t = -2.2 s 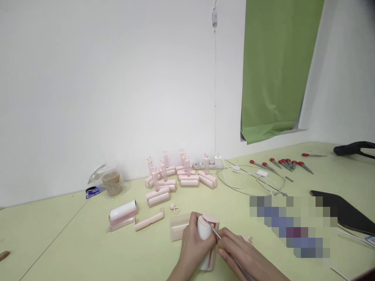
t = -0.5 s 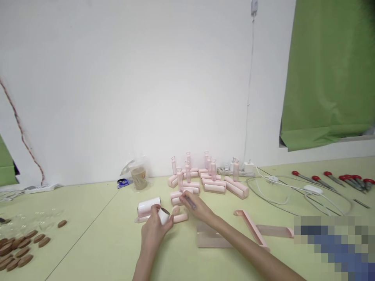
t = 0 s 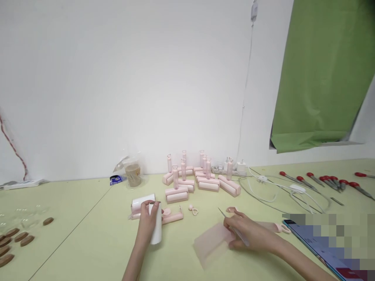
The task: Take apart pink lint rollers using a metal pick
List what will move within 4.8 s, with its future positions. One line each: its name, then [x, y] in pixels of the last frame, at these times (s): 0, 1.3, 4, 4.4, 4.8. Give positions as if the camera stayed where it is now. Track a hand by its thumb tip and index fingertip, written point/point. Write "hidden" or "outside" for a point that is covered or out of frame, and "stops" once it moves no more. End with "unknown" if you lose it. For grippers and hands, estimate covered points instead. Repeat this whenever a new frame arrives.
metal pick: [236, 229] [179, 204] hidden hidden hidden
white lint roll: [156, 223] [162, 214] [148, 207] stops
translucent roller cover: [212, 243] [206, 250] stops
left hand: [159, 200]/[154, 202] [166, 213]/[159, 207] [153, 202]/[139, 196] stops
right hand: [233, 246]/[233, 237] [174, 208]/[175, 207] [155, 211]/[158, 208] [161, 213]/[162, 205] [169, 209]/[170, 203]

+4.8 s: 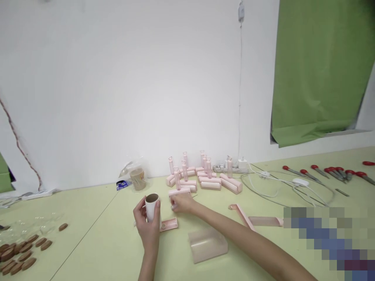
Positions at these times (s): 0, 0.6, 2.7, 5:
metal pick: hidden [223, 237] [255, 220] [240, 208]
white lint roll: [153, 210] [191, 219] [149, 227] [149, 227]
pink lint roller frame: [245, 218] [245, 218] [208, 231] [197, 229]
clear handle tube: [263, 221] [263, 221] [238, 216] [221, 244]
left hand: [158, 204]/[144, 198] [197, 220]/[190, 207] [211, 238]/[206, 223] [212, 252]/[219, 245]
right hand: [173, 210]/[174, 204] [213, 240]/[213, 235] [235, 218]/[230, 210] [229, 204]/[225, 196]

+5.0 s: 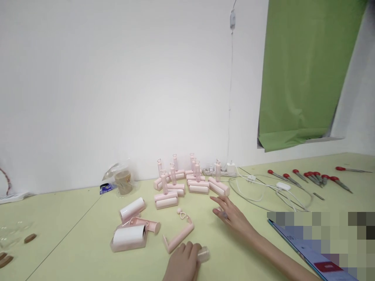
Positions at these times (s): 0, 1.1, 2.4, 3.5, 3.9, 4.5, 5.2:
metal pick: [225, 214] hidden hidden [221, 278] [204, 253] [237, 233] [218, 234]
white lint roll: [129, 237] [134, 226] stops
pink lint roller frame: [180, 237] [218, 205] [221, 201] stops
translucent roller cover: [129, 244] [122, 235] [136, 233] stops
clear handle tube: [202, 255] [228, 212] stops
white lint roll: hidden hidden [181, 227] [188, 265] [187, 258] [178, 228] [175, 230]
pink lint roller frame with clear handle: hidden hidden [193, 237] [198, 279] [198, 274] [223, 246] [216, 250]
translucent roller cover: hidden hidden [171, 245] [185, 234] stops
round pink end cap: hidden hidden hidden [192, 242] [189, 239] [187, 232] [184, 225]
left hand: [195, 262]/[202, 254] [151, 222]/[148, 209] [164, 218]/[170, 211] [202, 257]/[200, 247] [201, 253]/[195, 244] [181, 229]/[179, 221] [178, 233]/[174, 221]
right hand: [214, 210]/[211, 201] [214, 193]/[216, 187] [200, 248]/[193, 241] [208, 266]/[202, 268] [208, 271]/[199, 271] [220, 224]/[218, 229] [202, 223]/[200, 229]

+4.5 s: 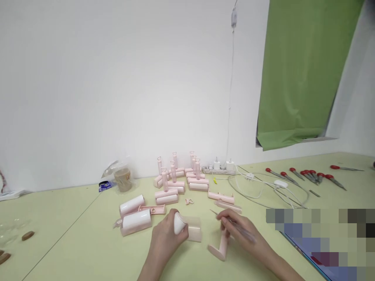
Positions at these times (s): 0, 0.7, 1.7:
metal pick: [237, 227] [219, 229] hidden
white lint roll: [179, 224] [176, 226] [179, 194]
left hand: [182, 225]/[180, 217] [179, 229]/[175, 217] [179, 186]/[173, 179]
right hand: [221, 219]/[218, 224] [203, 218]/[201, 225] [181, 214]/[178, 207]

